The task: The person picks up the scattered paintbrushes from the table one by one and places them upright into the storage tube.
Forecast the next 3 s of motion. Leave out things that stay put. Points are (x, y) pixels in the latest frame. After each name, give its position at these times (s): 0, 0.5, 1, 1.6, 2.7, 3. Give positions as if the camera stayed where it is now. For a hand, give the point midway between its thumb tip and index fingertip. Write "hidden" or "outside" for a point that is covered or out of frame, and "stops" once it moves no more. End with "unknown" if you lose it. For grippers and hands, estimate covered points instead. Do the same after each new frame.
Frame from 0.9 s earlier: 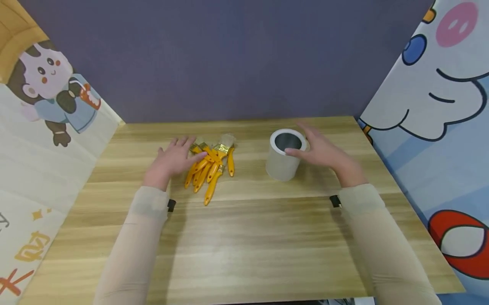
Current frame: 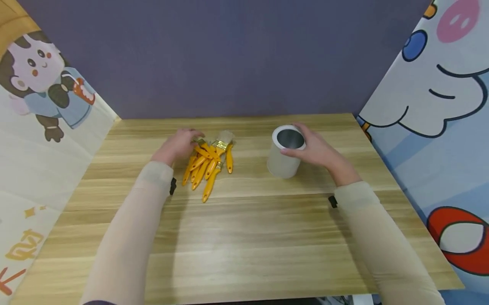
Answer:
yellow-handled paintbrush: (208, 149) (208, 149) (209, 142) (212, 150) (227, 115) (261, 94)
left hand: (201, 139) (201, 143) (199, 143) (200, 154) (220, 110) (253, 89)

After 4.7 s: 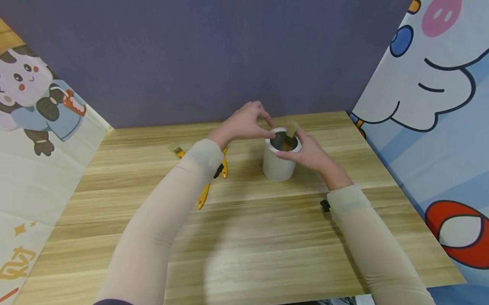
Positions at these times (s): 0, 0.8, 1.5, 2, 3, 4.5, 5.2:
yellow-handled paintbrush: (182, 155) (182, 155) (178, 160) (172, 162) (187, 126) (271, 135) (275, 139)
left hand: (274, 132) (183, 144) (171, 159) (160, 162) (173, 118) (270, 129) (272, 134)

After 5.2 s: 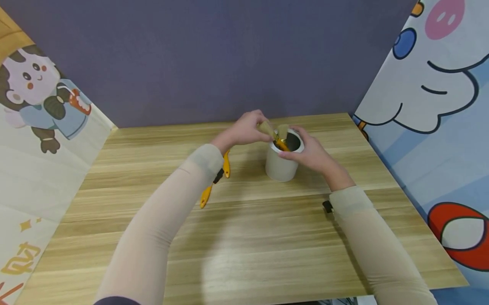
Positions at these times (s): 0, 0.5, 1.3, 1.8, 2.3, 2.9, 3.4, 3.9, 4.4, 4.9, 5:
yellow-handled paintbrush: (278, 140) (280, 138) (292, 141) stops
yellow-handled paintbrush: (215, 157) (215, 157) (215, 157) (215, 157) (215, 157) (216, 157) (215, 158) (216, 148) (229, 113) (255, 100) (262, 101)
left hand: (275, 134) (278, 134) (298, 132) (286, 113) (235, 120) (223, 148) (221, 153) (216, 138) (230, 106) (255, 91) (262, 91)

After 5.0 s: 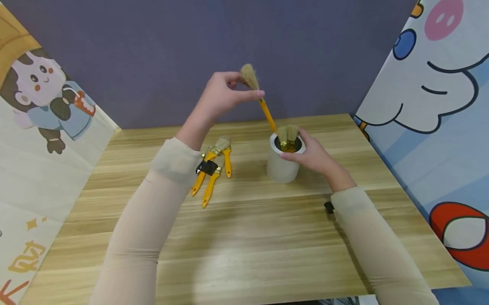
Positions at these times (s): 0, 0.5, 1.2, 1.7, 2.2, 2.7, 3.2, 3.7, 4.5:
yellow-handled paintbrush: (262, 101) (280, 119) (283, 139) stops
left hand: (262, 91) (282, 108) (285, 135) (283, 138) (281, 128) (267, 122) (226, 124) (221, 143) (218, 150)

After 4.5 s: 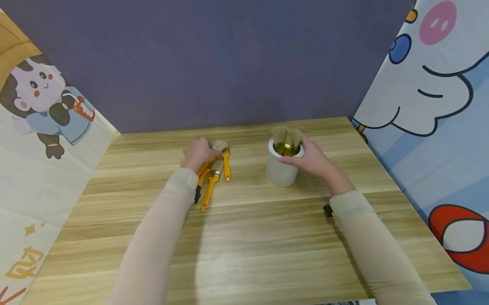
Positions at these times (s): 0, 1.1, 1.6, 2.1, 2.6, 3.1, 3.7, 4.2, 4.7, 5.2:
yellow-handled paintbrush: (209, 160) (230, 112) (257, 97) (281, 107) (283, 132) (280, 144) stops
left hand: (216, 154) (230, 105) (259, 85) (285, 94) (286, 120) (282, 137) (279, 139) (279, 141) (275, 139) (265, 129)

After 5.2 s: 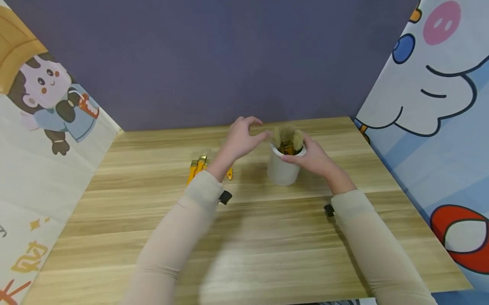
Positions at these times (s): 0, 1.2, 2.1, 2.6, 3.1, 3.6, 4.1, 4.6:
yellow-handled paintbrush: (193, 171) (193, 171) (161, 166) (191, 134) (267, 93) (292, 122) (289, 140) (288, 147)
left hand: (268, 128) (195, 157) (184, 161) (192, 123) (265, 79) (296, 112) (293, 131) (283, 122)

